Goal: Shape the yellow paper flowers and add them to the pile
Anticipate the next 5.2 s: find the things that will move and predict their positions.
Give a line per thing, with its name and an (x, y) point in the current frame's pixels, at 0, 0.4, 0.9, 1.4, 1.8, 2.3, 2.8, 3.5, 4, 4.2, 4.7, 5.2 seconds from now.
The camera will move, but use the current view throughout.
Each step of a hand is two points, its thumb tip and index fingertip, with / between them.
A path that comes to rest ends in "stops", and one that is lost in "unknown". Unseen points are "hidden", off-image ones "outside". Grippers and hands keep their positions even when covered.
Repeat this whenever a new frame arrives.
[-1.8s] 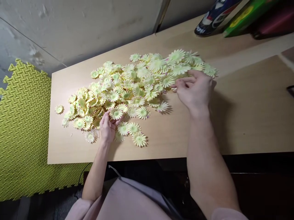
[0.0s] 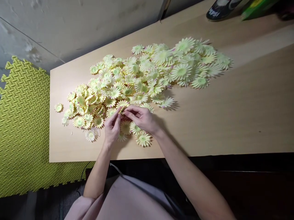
stack of yellow paper flowers: (122, 110) (122, 111) (122, 111) (122, 111) (122, 111) (122, 111) (122, 111) (119, 114) (117, 113) (116, 111) (128, 101) (130, 101)
yellow paper flower: hidden hidden hidden hidden hidden hidden hidden (121, 114) (163, 84) (179, 73) stops
left hand: (122, 116)/(122, 108) (123, 116)/(123, 109) (123, 116)/(122, 109) (122, 117)/(123, 108) (123, 117)/(123, 108) (123, 117)/(123, 108) (123, 117)/(123, 108) (114, 113)/(117, 114) (110, 112)/(113, 113) (110, 112)/(113, 111) (122, 103)/(127, 101) (129, 103)/(130, 100)
right hand: (124, 114)/(122, 114) (123, 115)/(122, 115) (123, 115)/(122, 115) (124, 115)/(123, 116) (124, 116)/(123, 116) (124, 115)/(122, 116) (125, 115)/(123, 115) (127, 114)/(124, 115) (168, 86)/(167, 89) (183, 77)/(188, 79) (130, 108)/(130, 105) (130, 106)/(131, 105)

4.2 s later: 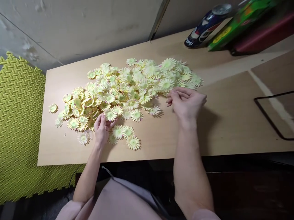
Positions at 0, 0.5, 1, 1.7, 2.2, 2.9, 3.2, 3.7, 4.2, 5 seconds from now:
stack of yellow paper flowers: (111, 114) (123, 106) (125, 106) (125, 107) (125, 107) (124, 107) (120, 109) (116, 107) (119, 107) (124, 108)
yellow paper flower: hidden hidden hidden hidden hidden hidden (122, 108) (161, 87) (163, 85) (163, 85)
left hand: (106, 115)/(108, 114) (117, 107)/(122, 105) (123, 108)/(125, 105) (123, 109)/(125, 105) (123, 109)/(125, 106) (124, 110)/(125, 105) (117, 105)/(118, 112) (110, 102)/(113, 105) (118, 107)/(117, 107) (123, 109)/(124, 106)
right hand: (169, 89)/(173, 91) (124, 112)/(124, 110) (124, 111)/(125, 109) (126, 110)/(124, 110) (125, 110)/(125, 111) (125, 110)/(124, 110) (125, 109)/(124, 111) (164, 90)/(167, 91) (132, 107)/(133, 107) (124, 111)/(124, 111)

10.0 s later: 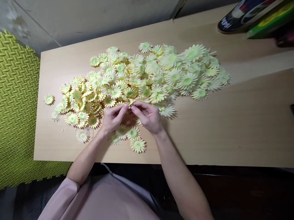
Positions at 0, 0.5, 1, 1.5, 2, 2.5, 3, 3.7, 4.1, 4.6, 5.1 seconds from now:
stack of yellow paper flowers: (130, 105) (130, 104) (129, 107) (130, 108) (131, 105) (129, 106) (129, 105) (120, 102) (125, 105) (126, 105) (123, 104)
yellow paper flower: hidden hidden hidden hidden hidden hidden (131, 105) (191, 77) (188, 81) stops
left hand: (129, 108)/(131, 107) (127, 107)/(130, 106) (125, 105)/(125, 110) (125, 106)/(124, 111) (131, 108)/(128, 113) (127, 106)/(125, 111) (127, 105)/(125, 110) (115, 98)/(115, 104) (122, 104)/(121, 109) (123, 103)/(122, 110) (119, 100)/(118, 104)
right hand: (132, 108)/(129, 109) (131, 108)/(129, 109) (138, 109)/(135, 110) (140, 109)/(137, 111) (130, 112)/(132, 112) (130, 112)/(129, 110) (132, 109)/(130, 109) (183, 90)/(187, 93) (139, 106)/(139, 107) (130, 109)/(129, 110) (142, 107)/(142, 106)

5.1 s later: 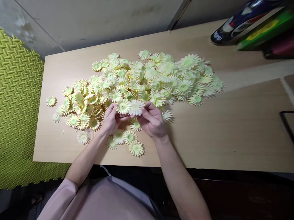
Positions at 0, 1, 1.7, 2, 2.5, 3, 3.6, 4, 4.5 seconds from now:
stack of yellow paper flowers: (124, 107) (127, 106) (131, 106) (132, 107) (132, 107) (132, 107) (125, 109) (125, 109) (118, 105)
yellow paper flower: (136, 108) (163, 85) stops
yellow paper flower: hidden hidden hidden hidden hidden hidden hidden (128, 110) (185, 90)
left hand: (120, 103)/(119, 107) (125, 108)/(123, 109) (127, 110)/(127, 110) (127, 110)/(128, 111) (128, 111)/(129, 111) (127, 110)/(128, 111) (123, 106)/(120, 112) (123, 107)/(119, 112) (113, 101)/(112, 106)
right hand: (142, 110)/(141, 109) (130, 113)/(129, 113) (129, 112)/(129, 112) (128, 114)/(129, 113) (129, 113)/(130, 114) (128, 114)/(130, 113) (128, 113)/(127, 113) (131, 112)/(131, 113) (188, 94)/(189, 95)

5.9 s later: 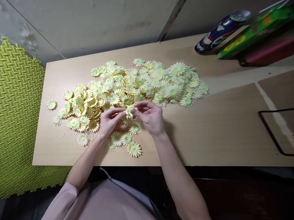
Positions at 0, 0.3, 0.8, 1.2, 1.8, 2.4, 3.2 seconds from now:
left hand: (126, 114)/(125, 110) (124, 112)/(124, 112) (128, 116)/(120, 108) (125, 112)/(124, 108) stops
right hand: (129, 113)/(135, 107) (132, 111)/(134, 106) (130, 110)/(133, 105) (130, 111)/(130, 104) stops

